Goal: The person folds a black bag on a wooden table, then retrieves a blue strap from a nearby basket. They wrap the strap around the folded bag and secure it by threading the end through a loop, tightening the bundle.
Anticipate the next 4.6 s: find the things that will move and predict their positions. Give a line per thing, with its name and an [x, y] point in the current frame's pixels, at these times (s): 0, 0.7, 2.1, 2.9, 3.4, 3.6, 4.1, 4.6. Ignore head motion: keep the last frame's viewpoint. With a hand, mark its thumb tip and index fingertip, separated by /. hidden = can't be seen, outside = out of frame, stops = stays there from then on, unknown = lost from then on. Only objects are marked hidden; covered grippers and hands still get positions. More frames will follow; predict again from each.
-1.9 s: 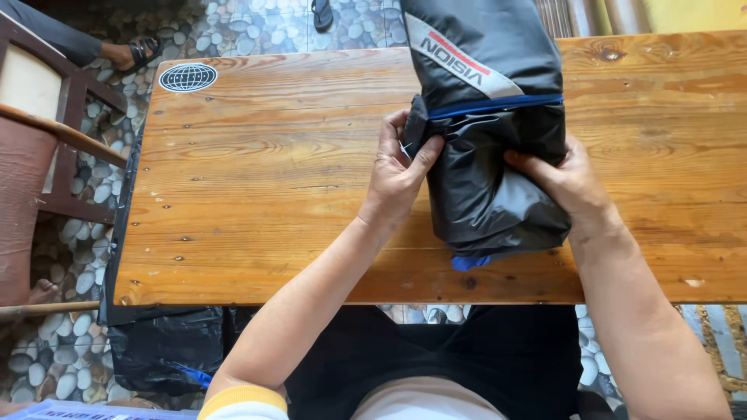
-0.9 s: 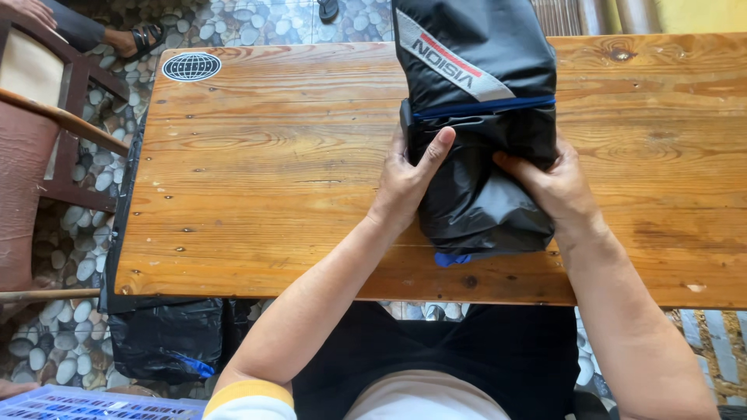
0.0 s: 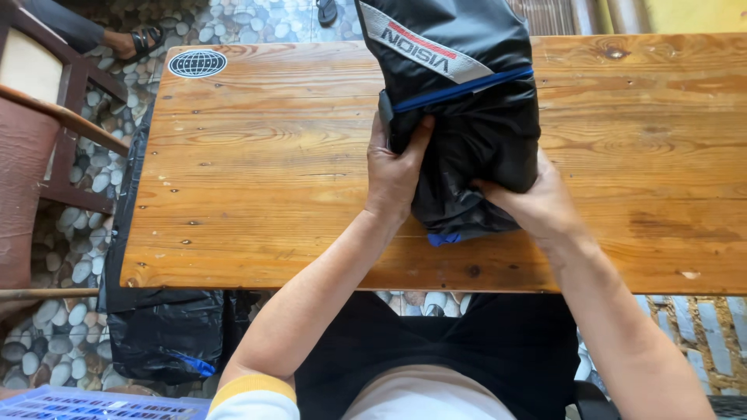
black VISION bag with blue zipper: [461, 107] [465, 100] [489, 122] [473, 138] [480, 139] [490, 138] [475, 146] [471, 151]
left hand: [434, 115]/[415, 102] [422, 112]/[414, 88] [422, 138]/[407, 127] [427, 145]/[423, 145] [429, 152]/[425, 143] [481, 155]/[473, 69] [507, 164]/[503, 140] [466, 145]/[475, 114]
right hand: [463, 187]/[487, 146] [497, 161]/[515, 135] [527, 173]/[531, 152] [506, 186]/[514, 161] [512, 184]/[523, 153] [570, 188]/[556, 158] [547, 222]/[562, 149] [530, 163]/[530, 123]

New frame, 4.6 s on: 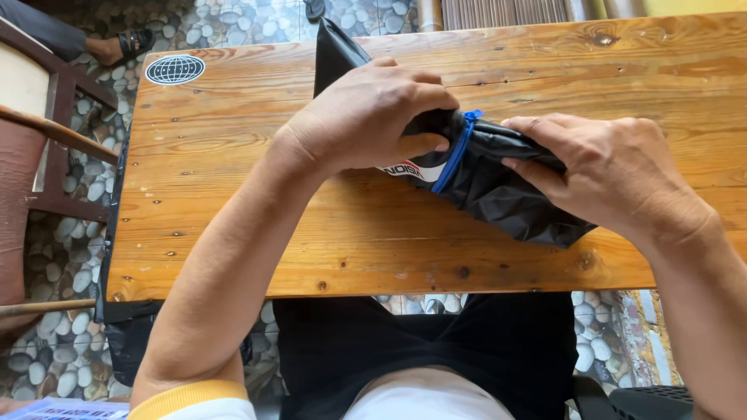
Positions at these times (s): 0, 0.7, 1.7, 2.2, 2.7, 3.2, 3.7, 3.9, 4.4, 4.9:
black VISION bag with blue zipper: [453, 149] [457, 143] [494, 119] [497, 120] [497, 122] [490, 126] [479, 124] [485, 120] [480, 120] [467, 113]
left hand: [446, 144]/[454, 112] [487, 140]/[479, 75] [435, 144]/[422, 136] [416, 135]/[406, 131] [437, 145]/[435, 134] [446, 140]/[435, 114] [431, 142]/[424, 130] [429, 143]/[423, 130] [444, 144]/[424, 132] [456, 143]/[440, 119]
right hand: [514, 160]/[512, 118] [503, 145]/[493, 98] [535, 120]/[558, 92] [539, 125]/[551, 108] [539, 130]/[544, 115] [527, 136]/[539, 115] [517, 134]/[538, 112] [522, 133]/[542, 109] [522, 130]/[548, 104] [518, 130]/[557, 96]

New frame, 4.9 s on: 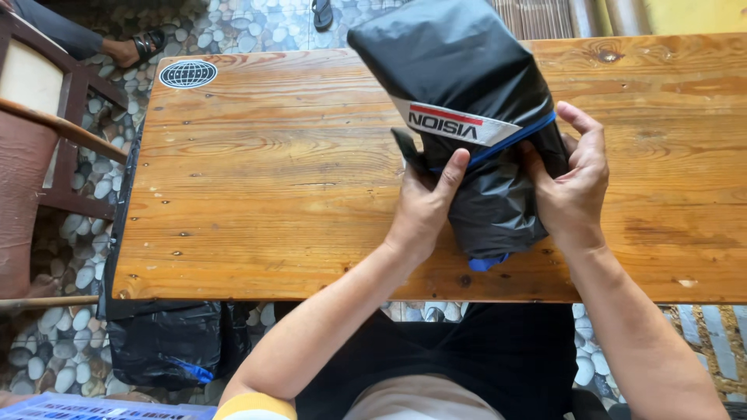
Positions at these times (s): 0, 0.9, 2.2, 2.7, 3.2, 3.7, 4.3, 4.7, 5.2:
black VISION bag with blue zipper: [473, 126] [465, 127] [441, 154] [437, 160] [431, 157] [487, 93] [523, 108] [515, 108] [505, 113]
left hand: [462, 155]/[446, 131] [449, 163]/[421, 129] [470, 194]/[489, 143] [464, 169]/[467, 158] [486, 161]/[474, 167] [473, 131]/[448, 114] [470, 134]/[470, 141] [453, 136]/[420, 148] [471, 164]/[451, 124]
right hand: [523, 143]/[561, 112] [484, 206]/[524, 127] [519, 180]/[509, 145] [528, 190]/[510, 148] [535, 186]/[512, 139] [542, 151]/[555, 98] [522, 156]/[547, 122] [511, 156]/[536, 129] [490, 155]/[515, 142]

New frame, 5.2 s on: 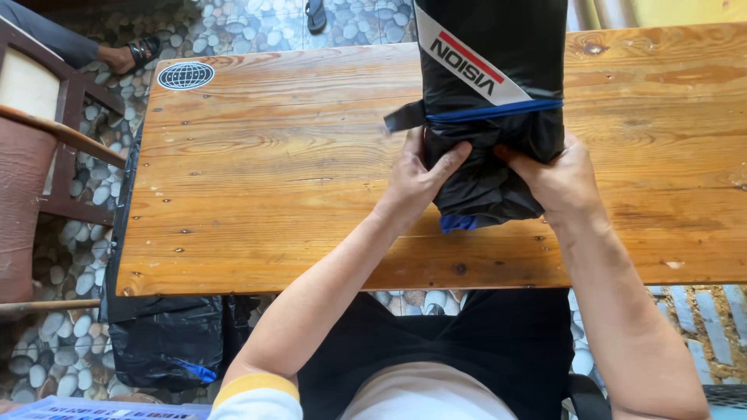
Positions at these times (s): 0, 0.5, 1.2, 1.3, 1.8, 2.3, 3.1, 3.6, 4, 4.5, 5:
black VISION bag with blue zipper: [493, 103] [452, 95] [458, 87] [460, 88] [473, 95] [463, 157] [444, 153] [442, 172] [454, 121] [456, 77] [460, 89]
left hand: [461, 153]/[441, 115] [431, 123]/[408, 104] [446, 141]/[431, 112] [409, 110]/[425, 103] [462, 189]/[441, 165] [451, 196]/[477, 150] [450, 181]/[469, 152] [444, 125]/[430, 91] [453, 64]/[426, 74] [445, 128]/[427, 88] [427, 153]/[425, 111]
right hand: [480, 144]/[503, 130] [494, 161]/[503, 126] [476, 155]/[488, 130] [481, 160]/[495, 131] [511, 155]/[521, 120] [536, 191]/[523, 165] [514, 185]/[500, 169] [505, 184]/[471, 189] [517, 159]/[491, 149] [486, 179]/[469, 151] [501, 139]/[517, 97]

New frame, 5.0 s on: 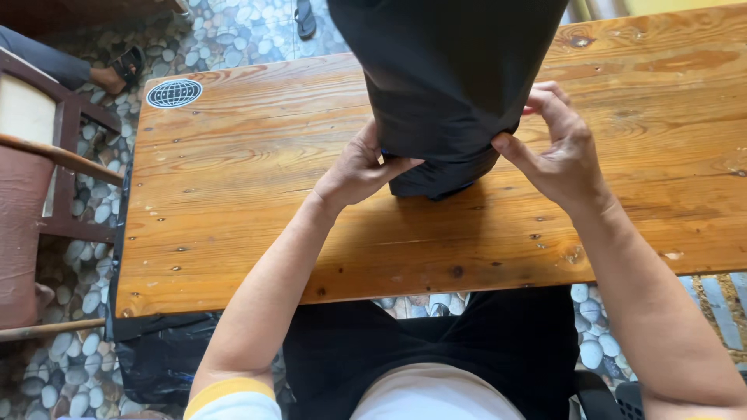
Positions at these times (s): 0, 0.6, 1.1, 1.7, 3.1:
black VISION bag with blue zipper: [446, 93] [484, 119] [481, 110] [504, 175] [476, 142]
left hand: [417, 159]/[412, 117] [422, 186]/[419, 141] [408, 169]/[411, 138] [395, 186]/[404, 148] [405, 161]/[411, 151]
right hand: [489, 142]/[503, 98] [494, 167]/[503, 130] [491, 180]/[491, 156] [492, 184]/[487, 163] [493, 181]/[483, 169]

